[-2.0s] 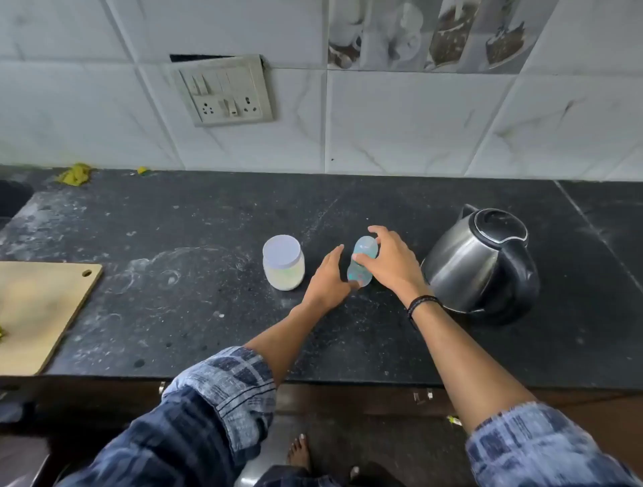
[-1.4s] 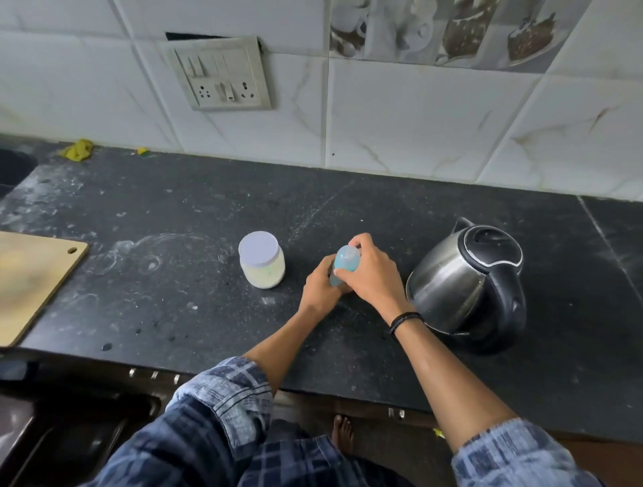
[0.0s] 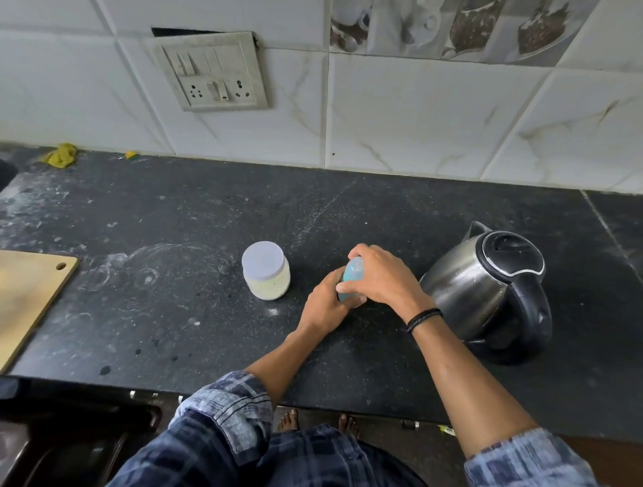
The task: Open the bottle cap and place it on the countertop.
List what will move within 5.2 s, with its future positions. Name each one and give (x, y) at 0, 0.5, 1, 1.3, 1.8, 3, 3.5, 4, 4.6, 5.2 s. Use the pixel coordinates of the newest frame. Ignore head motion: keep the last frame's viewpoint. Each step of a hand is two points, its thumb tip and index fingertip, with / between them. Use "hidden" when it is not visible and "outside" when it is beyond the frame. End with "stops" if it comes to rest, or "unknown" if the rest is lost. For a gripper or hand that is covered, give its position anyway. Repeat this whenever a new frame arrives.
right hand: (339, 284)/(351, 257) (353, 294)/(343, 261) (349, 288)/(342, 256) (336, 281)/(345, 245) (340, 285)/(340, 250) (349, 284)/(349, 256) (350, 283)/(348, 262) (354, 289)/(341, 254) (340, 279)/(351, 250) (352, 281)/(349, 254)

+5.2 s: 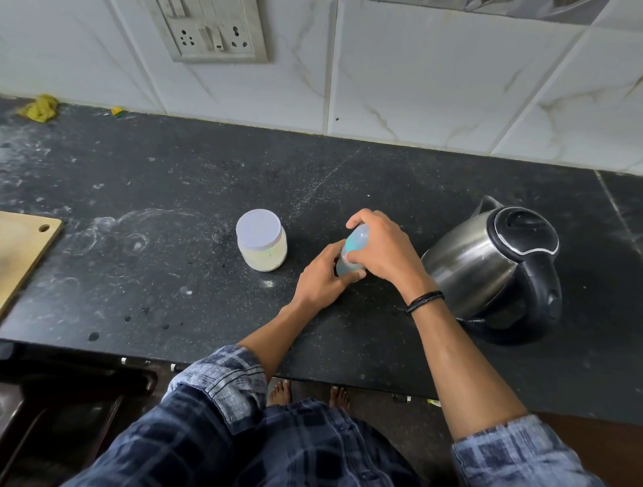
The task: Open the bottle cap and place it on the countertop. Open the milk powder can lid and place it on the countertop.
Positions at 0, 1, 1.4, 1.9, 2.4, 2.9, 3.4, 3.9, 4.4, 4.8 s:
teal bottle cap: (357, 240) (373, 244) stops
clear milk powder jar: (263, 249) (263, 249) (263, 249) (263, 249) (262, 250) (247, 253) (248, 251) stops
left hand: (365, 271)/(353, 242) (362, 271)/(351, 242) (362, 273)/(350, 242) (334, 272)/(322, 237) (266, 265)/(238, 243) (270, 255)/(252, 221) (270, 253)/(243, 224) (274, 255)/(245, 217) stops
right hand: (352, 254)/(351, 226) (373, 257)/(373, 233) (374, 264)/(376, 230) (371, 248)/(363, 229) (288, 222)/(290, 213) (237, 238)/(252, 202) (245, 242)/(245, 212) (252, 247)/(243, 219) (245, 243)/(256, 205) (244, 242)/(263, 206)

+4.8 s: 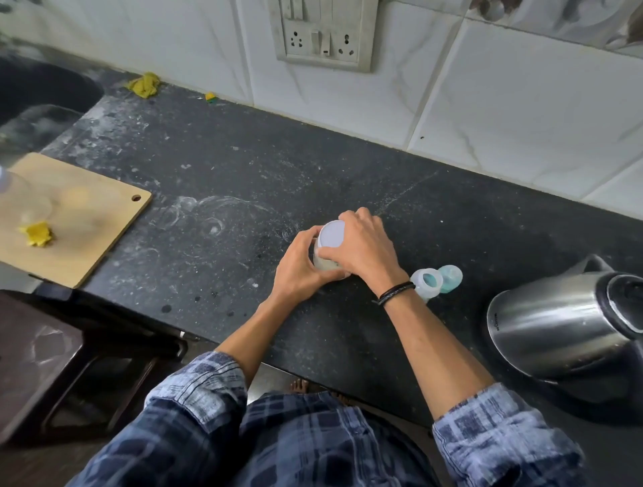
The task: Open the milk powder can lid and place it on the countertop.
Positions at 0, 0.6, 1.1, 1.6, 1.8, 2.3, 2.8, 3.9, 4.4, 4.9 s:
clear milk powder jar: (323, 256) (323, 258) (320, 253) (320, 257) (321, 257) (321, 257) (323, 256) (338, 249) stops
round lavender lid: (334, 235) (332, 240) (331, 238) (331, 237) (331, 237) (331, 237) (334, 235) (382, 230) (379, 242) (375, 246)
right hand: (321, 250)/(343, 216) (331, 257)/(329, 215) (319, 253)/(328, 215) (313, 250)/(332, 216) (323, 252)/(326, 216) (321, 255)/(328, 216) (324, 253)/(325, 216) (361, 223)/(387, 226) (360, 246)/(381, 240) (362, 263)/(377, 242)

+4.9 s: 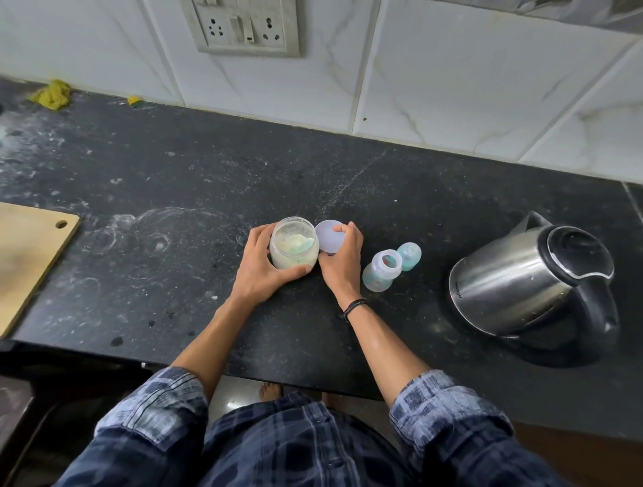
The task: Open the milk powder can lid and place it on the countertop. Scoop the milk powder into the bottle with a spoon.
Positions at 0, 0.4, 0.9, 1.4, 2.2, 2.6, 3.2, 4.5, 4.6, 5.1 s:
clear milk powder jar: (294, 246) (294, 246) (298, 252) (304, 257) (306, 259) (307, 259) (308, 259) (306, 255) stops
small pale green scoop: (303, 246) (303, 246) (303, 246) (313, 259) (319, 253) (320, 264) (316, 266) (314, 263) stops
left hand: (309, 268)/(289, 224) (309, 268)/(287, 225) (316, 277)/(294, 230) (322, 282)/(299, 232) (321, 283)/(299, 232) (324, 280)/(301, 233) (324, 281)/(301, 232) (321, 277)/(293, 230) stops
right hand: (323, 255)/(334, 231) (322, 275)/(333, 240) (323, 241)/(320, 244) (330, 251)/(329, 243) (335, 242)/(337, 251) (329, 256)/(331, 259) (321, 265)/(325, 269) (329, 262)/(332, 265) (327, 262)/(330, 264) (332, 257)/(335, 262)

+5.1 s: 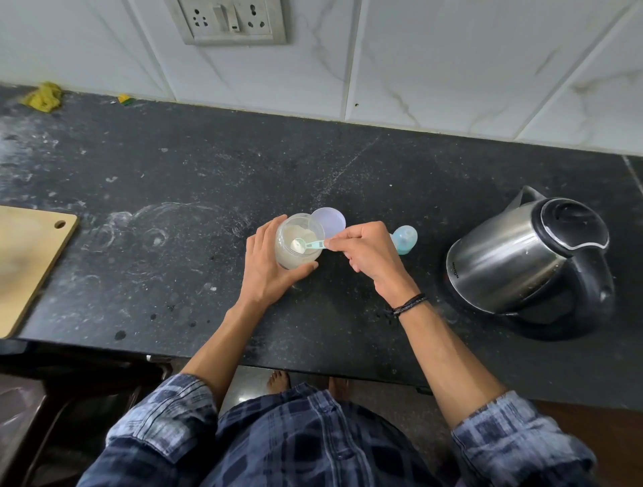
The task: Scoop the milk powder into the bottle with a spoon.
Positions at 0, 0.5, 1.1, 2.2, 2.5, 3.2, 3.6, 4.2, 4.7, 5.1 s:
small pale green scoop: (309, 245) (305, 246) (310, 232) (307, 232) (310, 230) (333, 205) (308, 231) (307, 230) (312, 224) (350, 210)
left hand: (315, 263)/(283, 218) (316, 262)/(288, 216) (316, 261)/(287, 216) (310, 258)/(285, 219) (310, 257)/(283, 219) (310, 243)/(266, 197) (313, 260)/(272, 214) (310, 257)/(282, 218) (309, 261)/(271, 212) (317, 238)/(286, 188)
right hand: (327, 243)/(331, 248) (315, 245)/(317, 246) (331, 232)/(333, 235) (326, 242)/(324, 249) (327, 242)/(325, 249) (352, 223)/(346, 228) (326, 242)/(323, 251) (327, 243)/(322, 250) (337, 234)/(329, 242) (374, 221)/(364, 227)

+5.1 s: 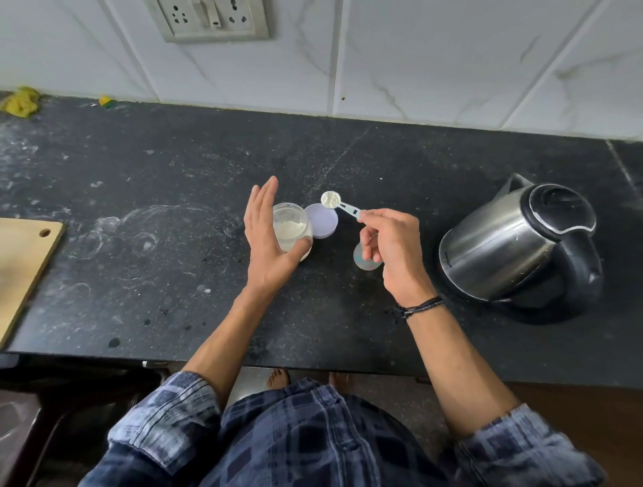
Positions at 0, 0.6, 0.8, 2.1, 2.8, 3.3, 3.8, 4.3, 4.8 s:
small pale green scoop: (341, 205) (398, 219) (404, 229) (396, 234) stops
left hand: (309, 234)/(275, 185) (374, 251)/(357, 198) (390, 262)/(361, 209) (387, 257)/(372, 226) stops
right hand: (365, 215)/(356, 221) (420, 231)/(413, 237) (424, 240)/(419, 247) (418, 236)/(418, 240) (409, 244)/(411, 245) (408, 247)/(409, 245) (412, 246)/(411, 247) stops

